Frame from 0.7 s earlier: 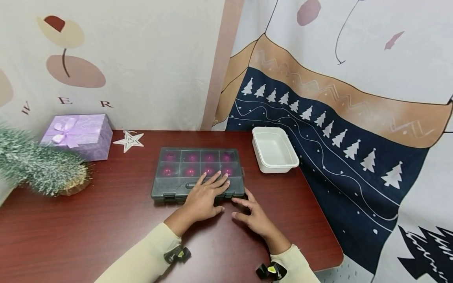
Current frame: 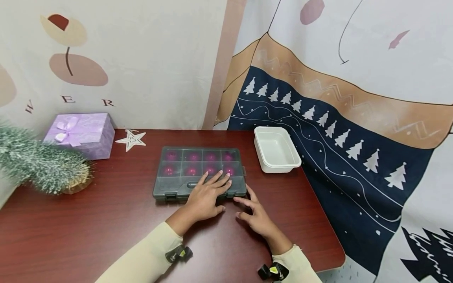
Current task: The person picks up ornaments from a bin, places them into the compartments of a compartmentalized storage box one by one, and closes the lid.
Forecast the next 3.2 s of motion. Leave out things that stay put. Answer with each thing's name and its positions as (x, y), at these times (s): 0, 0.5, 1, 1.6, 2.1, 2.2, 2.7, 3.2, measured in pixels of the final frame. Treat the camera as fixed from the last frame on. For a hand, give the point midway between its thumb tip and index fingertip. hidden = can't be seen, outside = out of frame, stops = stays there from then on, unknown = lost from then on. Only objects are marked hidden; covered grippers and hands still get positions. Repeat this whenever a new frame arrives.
right hand: (228, 207) (229, 210) (228, 206) (234, 206) (231, 188) (231, 187) stops

